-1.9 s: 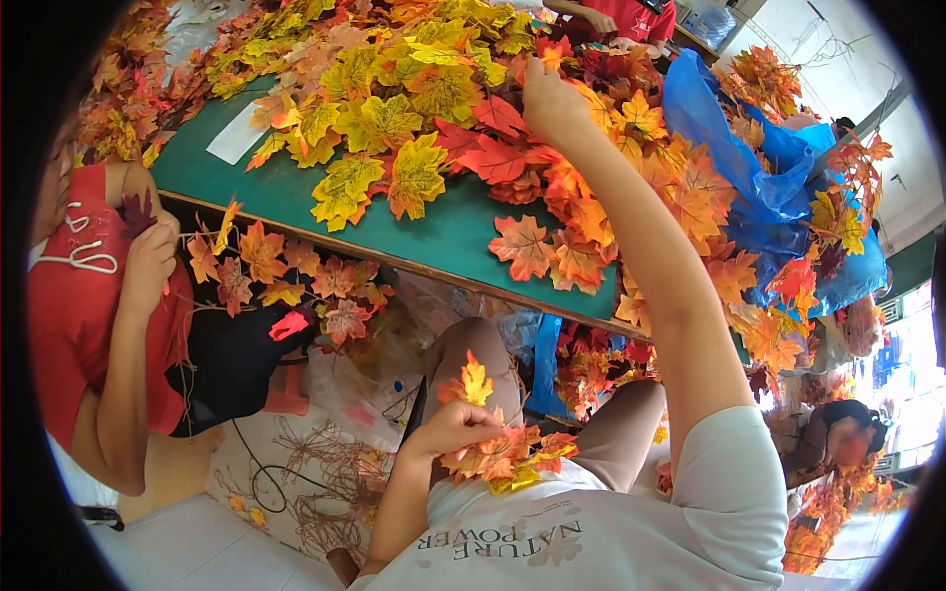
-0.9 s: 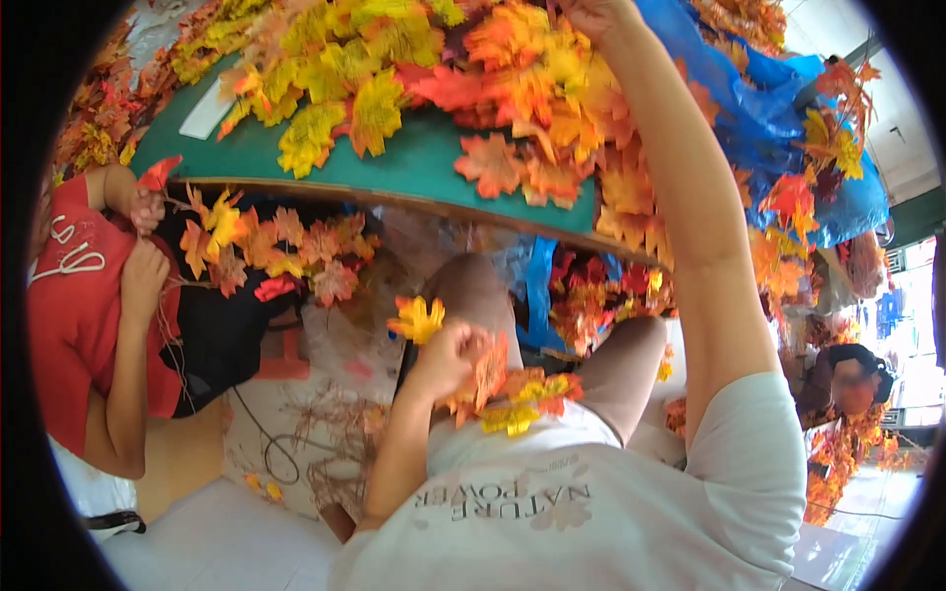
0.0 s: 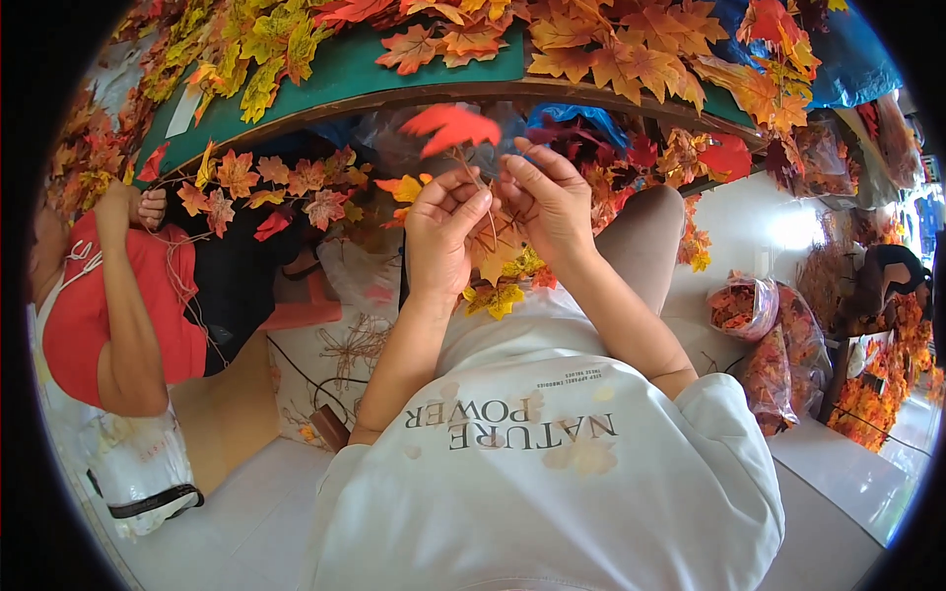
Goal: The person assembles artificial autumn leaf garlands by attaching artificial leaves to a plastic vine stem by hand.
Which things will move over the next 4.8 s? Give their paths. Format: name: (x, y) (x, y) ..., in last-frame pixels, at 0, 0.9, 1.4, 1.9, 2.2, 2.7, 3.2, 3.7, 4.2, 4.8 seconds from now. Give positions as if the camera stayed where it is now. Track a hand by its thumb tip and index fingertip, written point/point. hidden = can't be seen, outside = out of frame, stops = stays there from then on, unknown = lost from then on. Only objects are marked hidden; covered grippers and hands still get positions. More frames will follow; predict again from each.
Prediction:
leaf garland on plastic vine stem: (495, 263) (488, 264) (491, 270) (495, 266) (483, 271) (497, 252) (491, 243) (504, 247) (498, 243) (488, 242)
red and purple leaf sprig: (480, 133) (466, 150) (468, 175) (468, 184) (446, 195) (482, 179) (473, 170) (486, 180) (484, 177) (480, 168)
yellow speckled leaf sprig: (300, 44) (300, 44) (300, 44) (300, 44) (300, 44) (300, 44) outside outside outside outside
left hand: (485, 195)/(476, 172) (481, 197)/(469, 170) (481, 209)/(475, 193) (455, 199)/(464, 180) (431, 207)/(446, 186) (468, 198)/(469, 194) (462, 189)/(463, 188) (476, 196)/(476, 196) (475, 193)/(475, 191) (469, 187)/(465, 167)
right hand: (519, 160)/(518, 146) (499, 182)/(501, 175) (492, 206)/(494, 203) (496, 203)/(486, 201) (478, 217)/(471, 212) (316, 56)/(284, 53) outside outside outside outside

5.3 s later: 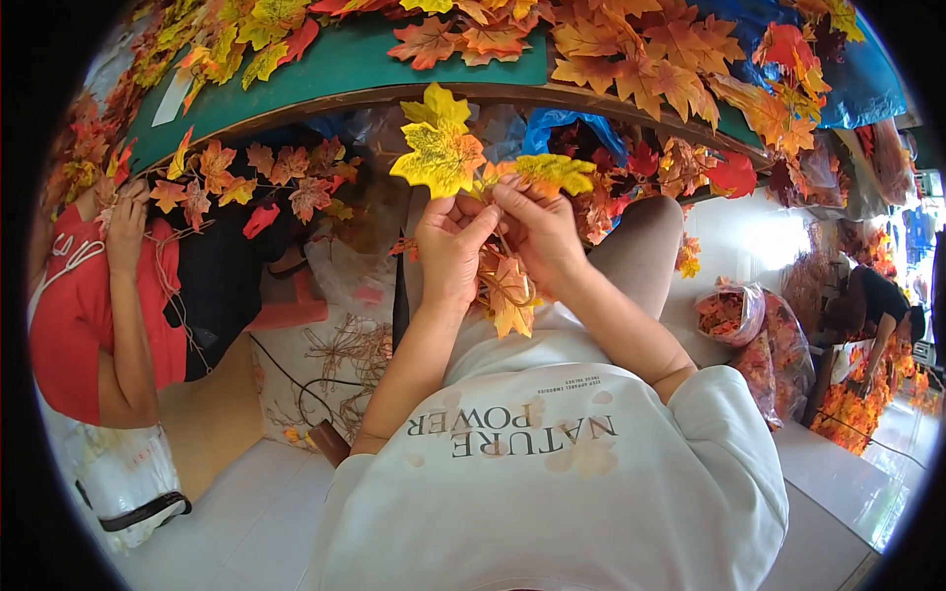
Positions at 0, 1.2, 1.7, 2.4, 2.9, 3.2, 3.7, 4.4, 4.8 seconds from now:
leaf garland on plastic vine stem: (506, 284) (494, 288) (497, 286) (492, 282) (480, 272) (489, 266) (494, 255) (494, 258) (517, 280)
yellow speckled leaf sprig: (480, 160) (480, 188) (486, 195) (475, 189) (446, 218) (460, 212) (468, 195) (480, 203) hidden
yellow veined leaf sprig: hidden hidden hidden hidden (527, 176) (481, 9) outside stops
left hand: (496, 207)/(485, 194) (486, 216)/(478, 185) (486, 211)/(474, 183) (474, 223)/(464, 205) (452, 243)/(449, 193) (460, 246)/(456, 184) (470, 231)/(459, 183) (469, 227)/(464, 188) (500, 230)/(486, 181)
right hand: (508, 185)/(506, 178) (499, 197)/(496, 193) (494, 206)/(501, 198) (484, 220)/(481, 194) (528, 189)/(522, 181) outside (475, 37)/(454, 15) outside (505, 147)/(509, 145)

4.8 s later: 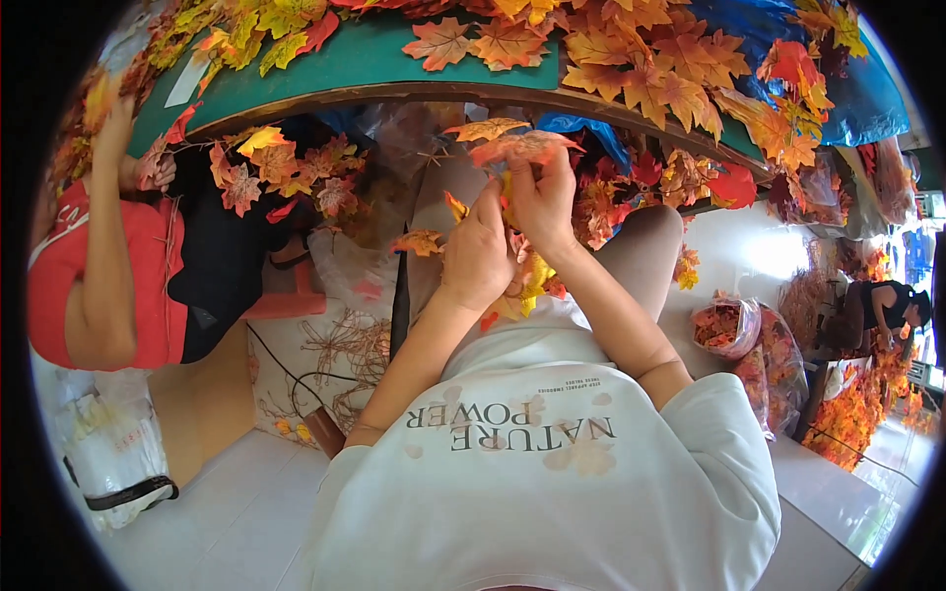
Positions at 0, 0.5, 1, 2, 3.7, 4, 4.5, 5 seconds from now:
leaf garland on plastic vine stem: (520, 278) (522, 276) (526, 284) (529, 289) (513, 278) (511, 252) (513, 242) (508, 232)
orange leaf sprig: (513, 142) (562, 151) (541, 169) (529, 165) (502, 188) (478, 198) (486, 206) (485, 199)
left hand: (506, 229)/(495, 180) (465, 180)/(484, 164) (518, 208)/(509, 177) (528, 207)/(511, 158) (478, 191)/(479, 183) (447, 190)/(440, 184) (462, 207)/(455, 208) (459, 209)/(452, 206)
right hand: (515, 148)/(519, 147) (569, 164)/(565, 168) (549, 176)/(545, 171) (538, 193)/(540, 194) (509, 212)/(498, 198) (529, 222)/(529, 198) outside outside

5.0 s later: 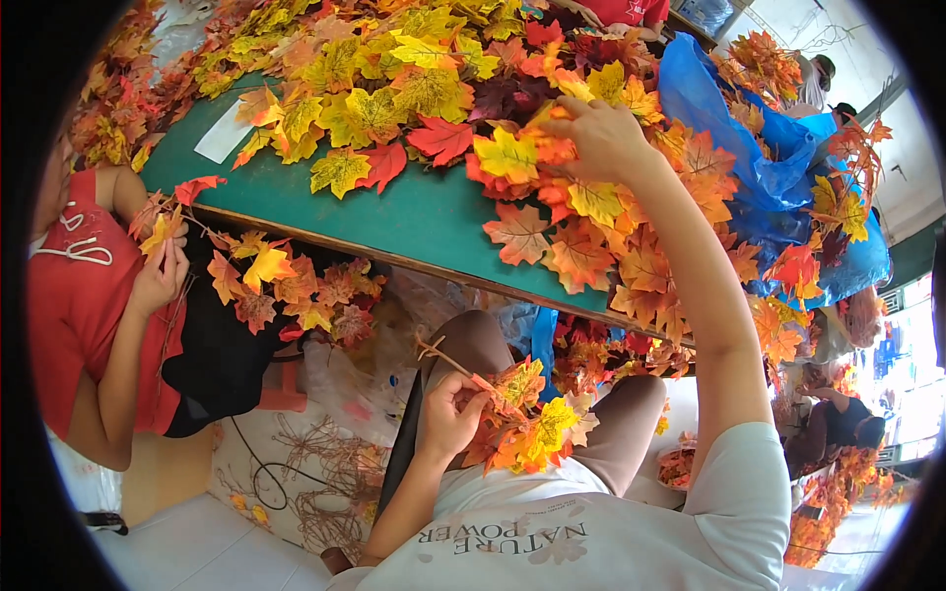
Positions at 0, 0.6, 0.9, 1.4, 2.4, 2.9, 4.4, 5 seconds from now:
leaf garland on plastic vine stem: (529, 421) (531, 419) (531, 422) (535, 425) (543, 442) (534, 457) (523, 463) (525, 453)
yellow veined leaf sprig: (588, 89) (501, 185) (463, 250) stops
orange leaf sprig: (513, 387) (524, 386) (522, 390) (529, 388) (542, 401) hidden hidden hidden
dark purple leaf sprig: (506, 98) (506, 98) (506, 98) (454, 132) (435, 160) stops
left hand: (488, 392)/(481, 389) (499, 400)/(495, 397) (500, 403)/(494, 400) (509, 399)/(503, 395) (516, 399)/(510, 394) (525, 410)/(517, 392) (551, 423)/(544, 404) (541, 412)/(537, 399)
right hand: (563, 167)/(553, 124) (508, 68)/(499, 63) (507, 65)/(500, 64) (502, 105)/(498, 103) (601, 47)/(596, 55) (556, 415)/(561, 408) (566, 404)/(565, 391) (554, 410)/(563, 408)

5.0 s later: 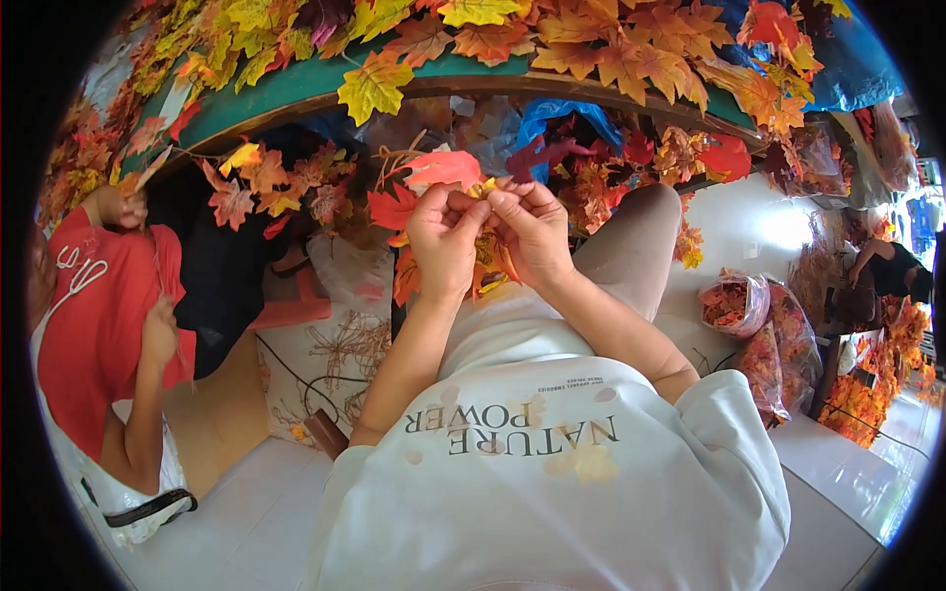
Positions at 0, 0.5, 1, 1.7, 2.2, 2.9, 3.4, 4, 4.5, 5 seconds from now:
leaf garland on plastic vine stem: (480, 254) (473, 243) (466, 229) (467, 230) (452, 251) (481, 255) (478, 270) stops
red and purple leaf sprig: (480, 165) (489, 190) (413, 214) (430, 213) (446, 235) (489, 267) (483, 284) stops
golden orange leaf sprig: hidden (763, 98) (763, 98) (757, 95) (753, 93) (492, 154) (464, 181) (493, 176) (489, 177) (483, 178)
left hand: (487, 202)/(477, 186) (470, 194)/(476, 189) (434, 200)/(434, 190) (438, 194)/(439, 180) (451, 210)/(439, 177) (468, 194)/(472, 179) (474, 202)/(476, 188) (481, 197)/(480, 190) stops
right hand: (499, 195)/(511, 191) (500, 225)/(510, 207) (626, 117)/(622, 104) (708, 35)/(706, 32) (752, 34)/(749, 38) (508, 168)/(506, 156) (496, 177)/(482, 185) (509, 175)/(504, 187) (507, 176)/(496, 188) (504, 181)/(491, 185)

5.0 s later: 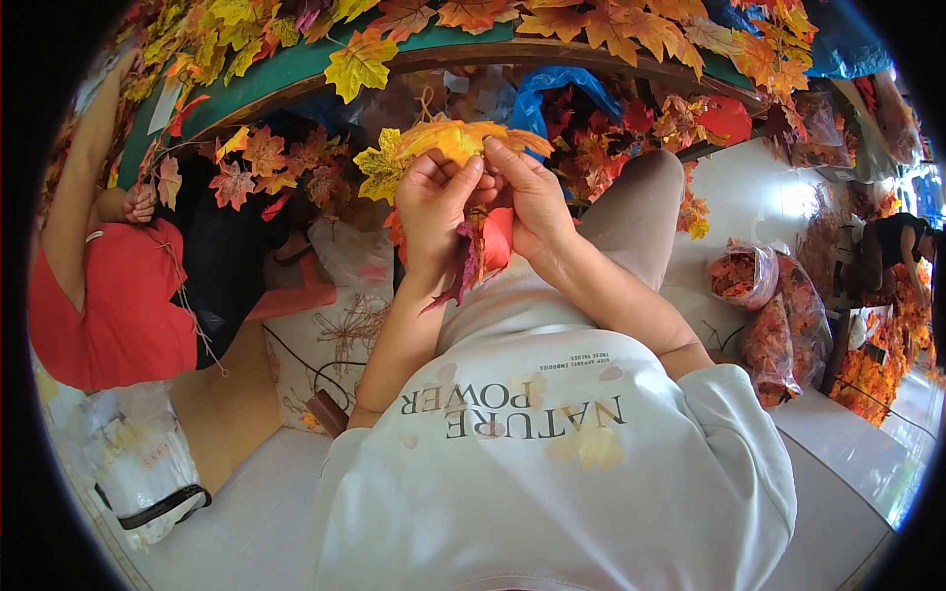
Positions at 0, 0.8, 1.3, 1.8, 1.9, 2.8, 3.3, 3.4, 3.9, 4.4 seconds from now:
leaf garland on plastic vine stem: (473, 236) (463, 229) (463, 217) (447, 206) (445, 204) (431, 202) (429, 200) (430, 200) (433, 203) (442, 201)
red and purple leaf sprig: (482, 248) (481, 244) (481, 254) (465, 252) (466, 250) (460, 240) (469, 239) (472, 239) (450, 236) (484, 224)
golden orange leaf sprig: (473, 140) (462, 154) (465, 174) (447, 163) (449, 163) (435, 156) (436, 150) (439, 149) (427, 167) (445, 168)
red-orange leaf sprig: hidden (402, 16) (402, 16) (402, 16) (402, 16) (402, 16) (402, 16) (402, 16) (405, 16) outside
left hand: (479, 160)/(474, 152) (465, 173)/(464, 149) (426, 157)/(433, 141) (450, 179)/(440, 156) (460, 180)/(445, 151) (438, 185)/(426, 152) (450, 181)/(443, 153) (450, 181)/(443, 154) (429, 176)/(412, 146) (440, 162)/(424, 125)
right hand: (495, 142)/(482, 148) (487, 157)/(484, 159) (484, 188)/(484, 181) (547, 47)/(537, 15) (568, 22)/outside outside outside outside outside outside

